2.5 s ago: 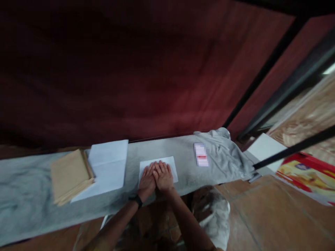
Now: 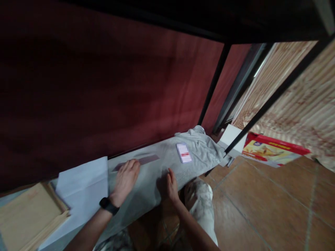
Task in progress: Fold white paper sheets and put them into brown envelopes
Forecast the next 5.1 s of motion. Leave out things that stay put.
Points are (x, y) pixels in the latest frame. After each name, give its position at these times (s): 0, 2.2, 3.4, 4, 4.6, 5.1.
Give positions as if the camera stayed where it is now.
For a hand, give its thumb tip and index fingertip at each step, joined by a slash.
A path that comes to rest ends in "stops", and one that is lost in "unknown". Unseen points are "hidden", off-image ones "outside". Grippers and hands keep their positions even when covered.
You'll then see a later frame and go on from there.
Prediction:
folded white paper sheet: (136, 162) (148, 179) (153, 183) (152, 181) (147, 182) (147, 181)
left hand: (138, 169)/(141, 167) (148, 194)/(149, 181) (153, 178)/(154, 170) (135, 188)/(135, 184) (137, 196)/(136, 197) (135, 195)/(134, 188)
right hand: (169, 177)/(169, 169) (163, 179)/(165, 181) (154, 200)/(156, 202) (164, 185)/(165, 188) (147, 193)/(147, 182) (153, 191)/(155, 179)

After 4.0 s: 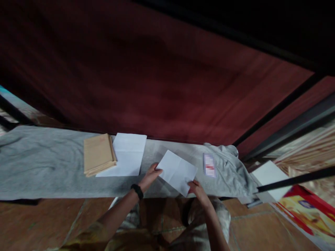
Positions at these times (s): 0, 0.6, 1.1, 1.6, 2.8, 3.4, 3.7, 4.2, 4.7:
left hand: (162, 171)/(162, 167) (160, 178)/(159, 178) (160, 176)/(161, 170) (168, 177)/(166, 166) (165, 171)/(163, 161) stops
right hand: (187, 182)/(186, 185) (168, 180)/(170, 171) (174, 182)/(178, 172) (180, 182)/(183, 174) (178, 172)/(182, 164) (171, 176)/(173, 168) (179, 180)/(183, 172) (180, 180)/(184, 171) (169, 189)/(168, 179)

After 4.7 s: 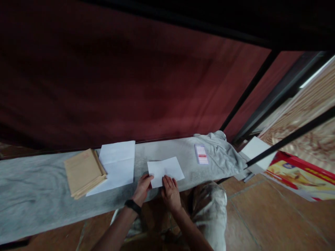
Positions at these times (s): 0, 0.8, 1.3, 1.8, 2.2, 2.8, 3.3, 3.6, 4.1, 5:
folded white paper sheet: (165, 172) (168, 169) (169, 161) (164, 171) stops
left hand: (155, 175)/(154, 175) (156, 170)/(156, 166) (157, 167)/(158, 165) (155, 165)/(153, 156) (164, 174)/(166, 165) (157, 171)/(154, 162) (161, 172)/(157, 163) (163, 174)/(166, 165) (165, 168)/(166, 160) (160, 172)/(157, 163)
right hand: (166, 188)/(164, 178) (172, 185)/(169, 179) (178, 168)/(176, 168) (186, 181)/(187, 175) (167, 172)/(167, 165) (181, 171)/(181, 169) (181, 167)/(180, 164) (166, 166)/(165, 162) (168, 167)/(169, 159) (167, 175)/(169, 166)

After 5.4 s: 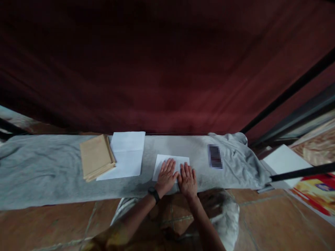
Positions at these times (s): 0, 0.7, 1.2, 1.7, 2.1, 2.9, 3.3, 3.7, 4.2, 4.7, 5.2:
folded white paper sheet: (172, 169) (173, 169) (172, 169) (174, 174) (170, 159) (171, 170) (171, 172) (172, 166) stops
left hand: (175, 173)/(175, 162) (168, 180)/(170, 169) (169, 181)/(169, 169) (166, 178)/(163, 164) (153, 164)/(152, 158) (156, 178)/(167, 175) (158, 186)/(165, 178) (160, 167)/(161, 171) (161, 162)/(160, 165) stops
right hand: (180, 175)/(182, 166) (176, 175)/(176, 165) (178, 164)/(176, 158) (174, 159)/(174, 160) (178, 151)/(181, 155) (185, 177)/(180, 171) (184, 186)/(180, 182) (184, 170)/(182, 173) (184, 166)/(184, 168) (179, 165)/(179, 159) (172, 168)/(175, 160)

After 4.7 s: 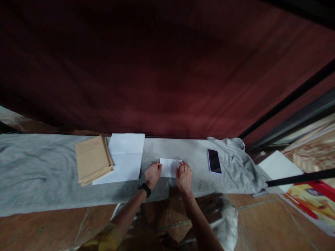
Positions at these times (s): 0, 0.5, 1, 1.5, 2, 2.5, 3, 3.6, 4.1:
left hand: (161, 166)/(159, 168) (160, 165)/(158, 167) (169, 169)/(169, 163) (170, 172)/(168, 162) (167, 172)/(164, 161) (168, 178)/(170, 169) (162, 176)/(168, 171) (165, 164)/(166, 163) (170, 172)/(171, 165)
right hand: (179, 169)/(179, 163) (172, 172)/(175, 163) (173, 173)/(175, 163) (175, 173)/(178, 164) (178, 174)/(182, 165) (178, 173)/(182, 165) (179, 174)/(182, 166) (183, 170)/(181, 171) (182, 170)/(182, 168)

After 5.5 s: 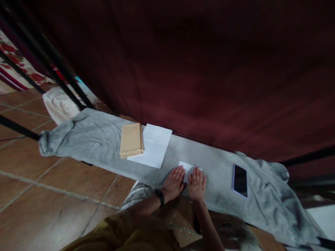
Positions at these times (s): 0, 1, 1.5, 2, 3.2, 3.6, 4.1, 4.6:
folded white paper sheet: (189, 174) (190, 173) (190, 173) (198, 166) (191, 172) stops
left hand: (185, 183)/(185, 171) (184, 175)/(184, 164) (186, 168)/(189, 164) (191, 170)/(194, 171) (182, 172)/(185, 163) (186, 177)/(190, 169) (188, 179)/(192, 173) (187, 179)/(193, 172)
right hand: (190, 178)/(193, 169) (190, 183)/(193, 173) (192, 180)/(195, 171) (217, 185)/(213, 177) (188, 173)/(193, 166) (191, 177)/(195, 168) (193, 178)/(198, 170) (198, 182)/(203, 174)

